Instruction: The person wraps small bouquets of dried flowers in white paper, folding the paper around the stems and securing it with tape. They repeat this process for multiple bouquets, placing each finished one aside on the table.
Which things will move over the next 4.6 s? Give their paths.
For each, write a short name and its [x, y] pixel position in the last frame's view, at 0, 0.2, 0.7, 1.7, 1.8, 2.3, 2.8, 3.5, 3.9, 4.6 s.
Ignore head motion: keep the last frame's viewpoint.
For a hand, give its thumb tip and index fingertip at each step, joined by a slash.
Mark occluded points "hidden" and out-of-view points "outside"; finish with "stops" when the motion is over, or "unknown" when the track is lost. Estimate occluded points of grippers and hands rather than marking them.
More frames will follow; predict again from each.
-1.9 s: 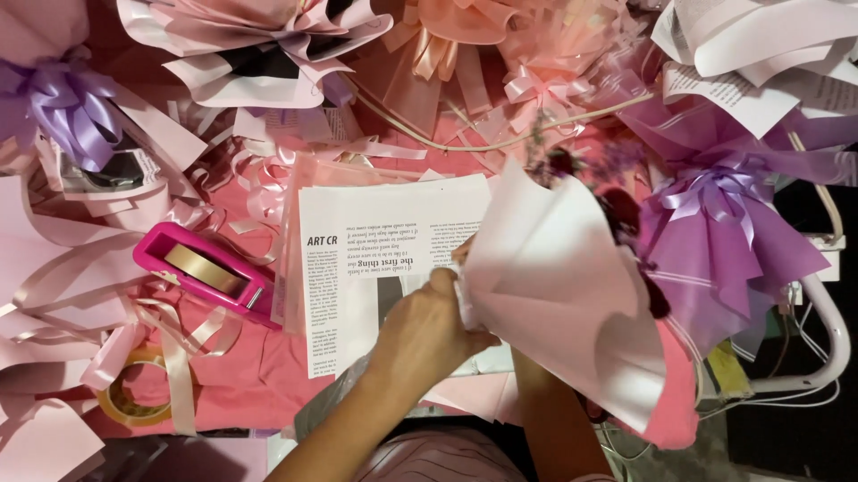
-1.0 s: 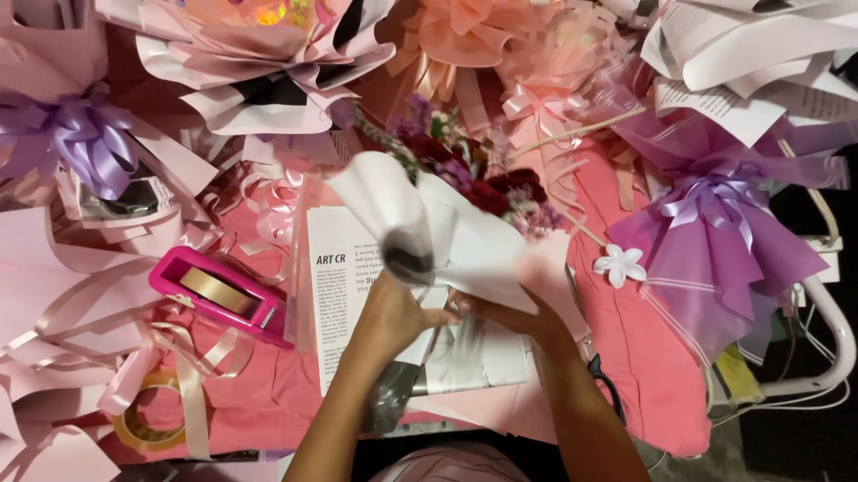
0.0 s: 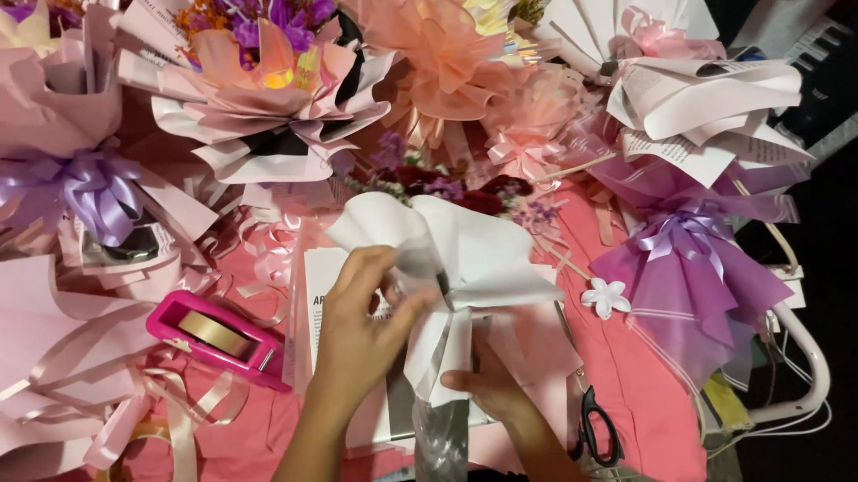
dark red flower bouquet in white paper: [445, 295] [434, 301] [597, 301] [611, 302] stops
white wrapping sheet with newspaper print and photo: [395, 388] [395, 388] [395, 388] [395, 388] [395, 388] [421, 318] [398, 344] [432, 323] [427, 338] [431, 336]
left hand: [429, 291]/[403, 270] [418, 254]/[406, 259] [326, 270]/[322, 277] [389, 390]/[366, 357] [391, 392]/[368, 356] [396, 401]/[403, 394] [358, 389]/[319, 376] [369, 356]/[343, 316] [373, 355]/[371, 323] [428, 346]/[425, 317]
right hand: [443, 378]/[440, 347] [449, 402]/[436, 355] [601, 371]/[593, 350] [509, 435]/[500, 400] [506, 416]/[503, 409] [504, 375]/[502, 365] [494, 389]/[482, 379] [502, 322]/[505, 307] [493, 330]/[490, 313] [449, 341]/[452, 317]

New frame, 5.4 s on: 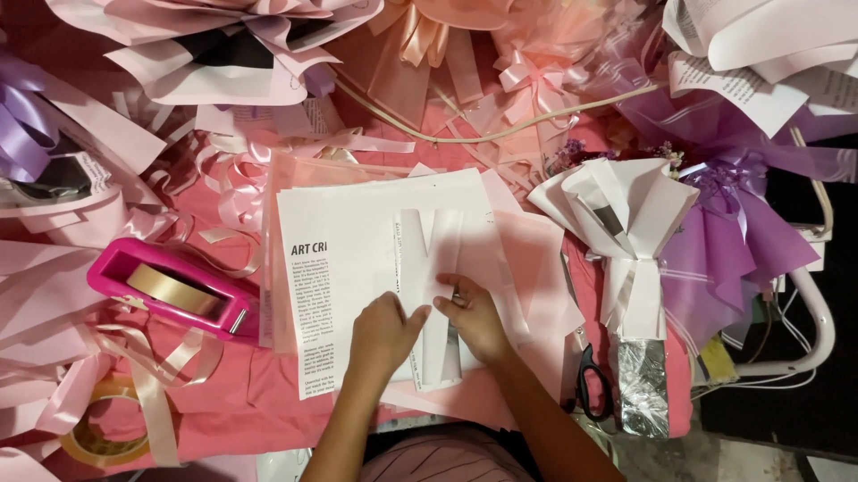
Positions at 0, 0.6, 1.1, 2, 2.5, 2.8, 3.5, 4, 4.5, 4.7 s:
dark red flower bouquet in white paper: [630, 261] [630, 261] [611, 264] [424, 219] [398, 220] [394, 218] [397, 220] [338, 249] [341, 279] [338, 278]
white wrapping sheet with newspaper print and photo: [430, 297] [430, 295] [413, 296] [430, 238] [315, 229] [305, 266] [328, 308] [353, 258] [393, 267] [387, 258]
left hand: [426, 309]/[399, 312] [421, 308]/[416, 311] [411, 307]/[373, 324] [426, 262]/[409, 281] [371, 275]/[367, 296] [388, 304]/[391, 310] [366, 335]/[374, 307] [370, 311]/[353, 296] [381, 312]/[324, 283] [378, 307]/[321, 281]
right hand: [439, 303]/[443, 279] [579, 298]/[572, 293] [615, 291]/[634, 277] [413, 300]/[453, 241] [384, 308]/[423, 262] [378, 319]/[411, 274] [377, 303]/[412, 276] [341, 345]/[348, 314] [406, 270]/[439, 244] [410, 263]/[414, 249]

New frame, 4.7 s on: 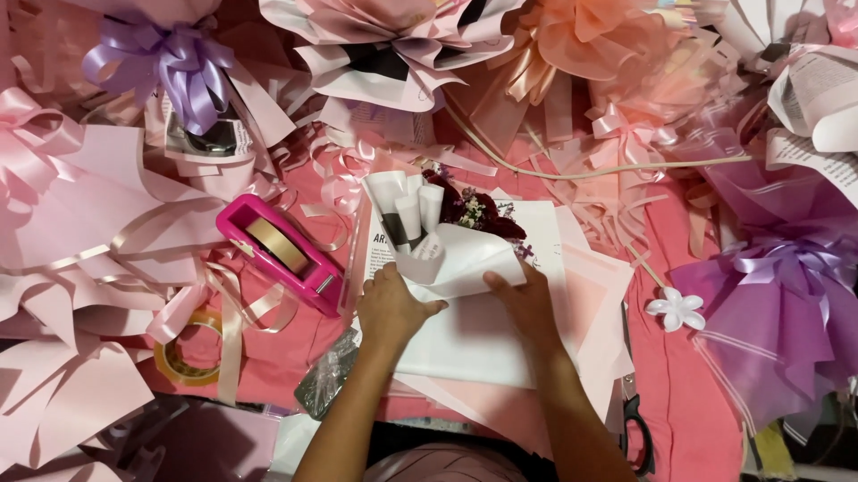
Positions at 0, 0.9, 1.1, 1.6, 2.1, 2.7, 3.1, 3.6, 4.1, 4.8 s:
white wrapping sheet with newspaper print and photo: [456, 265] [459, 251] [461, 250] [460, 261] [478, 276] [470, 255] [454, 267] [448, 263] [446, 254] [444, 250]
left hand: [440, 306]/[394, 272] [443, 312]/[399, 280] [451, 314]/[398, 275] [449, 317]/[402, 277] [424, 293]/[404, 281] [439, 303]/[406, 280] [445, 311]/[398, 275] [439, 307]/[401, 275] [441, 290]/[412, 281] [439, 300]/[399, 282]
right hand: [480, 272]/[485, 261] [442, 266]/[412, 253] [449, 261]/[414, 249] [452, 274]/[430, 257] [438, 306]/[418, 285] [443, 292]/[414, 273] [440, 236]/[444, 244] [428, 222]/[434, 225] [433, 332]/[437, 332] [494, 223]/[498, 231]

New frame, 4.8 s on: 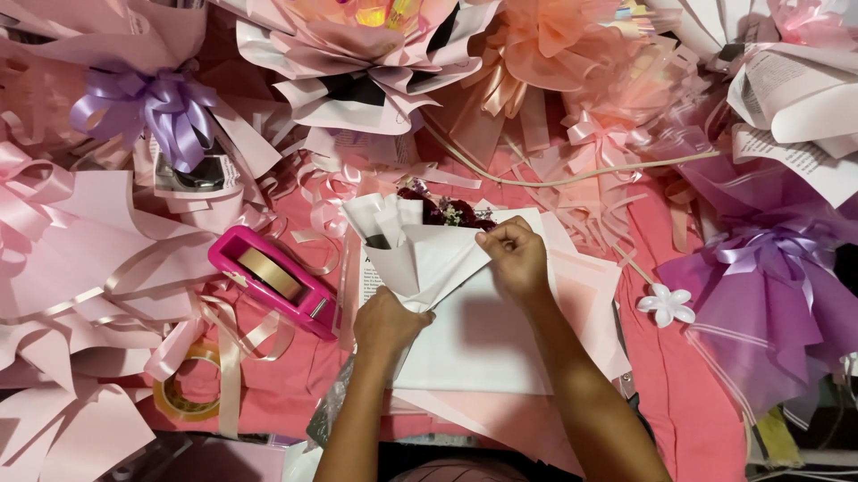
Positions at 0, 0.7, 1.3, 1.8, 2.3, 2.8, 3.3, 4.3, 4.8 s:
white wrapping sheet with newspaper print and photo: [432, 265] [458, 265] [427, 267] [434, 271] [427, 272] [442, 261] [439, 266] [437, 267] [424, 257]
left hand: [431, 315]/[390, 301] [399, 299]/[386, 292] [418, 319]/[379, 299] [424, 316]/[382, 295] [416, 310]/[380, 299] [407, 313]/[379, 298] [406, 312]/[377, 300] [418, 323]/[377, 300] [382, 312]/[369, 306]
right hand: [478, 235]/[483, 243] [400, 328]/[390, 318] [428, 258]/[440, 224] [449, 243]/[455, 228] [426, 277]/[434, 267] [404, 309]/[392, 289] [413, 318]/[398, 309] [425, 309]/[410, 304] [312, 298]/[315, 283]

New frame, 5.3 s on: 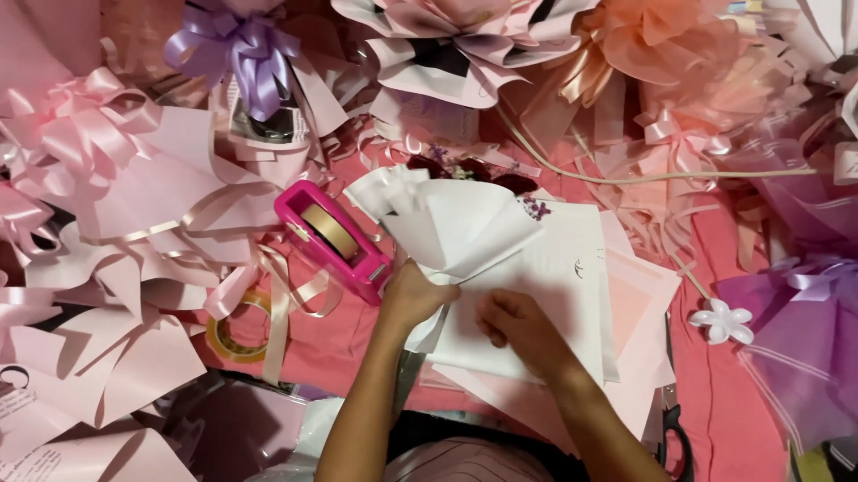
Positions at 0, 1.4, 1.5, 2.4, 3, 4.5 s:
dark red flower bouquet in white paper: [436, 261] [459, 271] [483, 302] [558, 314] [629, 324] [539, 235]
white wrapping sheet with newspaper print and photo: [466, 234] [466, 251] [493, 276] [571, 301] [681, 370] [579, 250]
left hand: [475, 293]/[436, 258] [489, 323]/[474, 295] [511, 358]/[509, 333] [564, 394]/[554, 368] [590, 394]/[555, 320] [522, 292]/[489, 244]
right hand: [476, 304]/[477, 319] [441, 309]/[437, 256] [418, 302]/[409, 257] [411, 290]/[408, 289] [539, 232]/[537, 227] [534, 305]/[531, 286]

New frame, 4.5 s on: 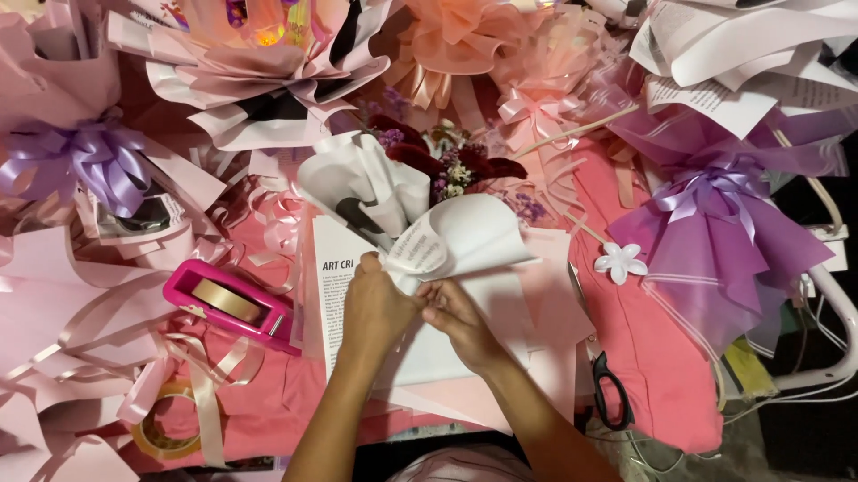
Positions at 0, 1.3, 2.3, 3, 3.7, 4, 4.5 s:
dark red flower bouquet in white paper: [416, 241] [422, 237] [438, 252] [603, 250] [597, 258] [589, 261] [589, 261]
white wrapping sheet with newspaper print and photo: [456, 244] [408, 322] [483, 224] [653, 190] [625, 204] stops
white wrapping sheet with small black mark: [449, 341] [449, 341] [449, 341] [449, 341] [449, 341] [417, 284] [404, 285]
left hand: [418, 299]/[376, 264] [412, 273]/[389, 234] [459, 245]/[435, 231] [387, 281]/[385, 263] [427, 382]/[433, 367] [423, 378]/[430, 375] [403, 367]/[401, 361]
right hand: [426, 308]/[424, 290] [482, 329]/[464, 338] [429, 370]/[439, 317] [595, 348]/[601, 310] [611, 328]/[631, 305] [479, 372]/[477, 353] [463, 371]/[468, 377]

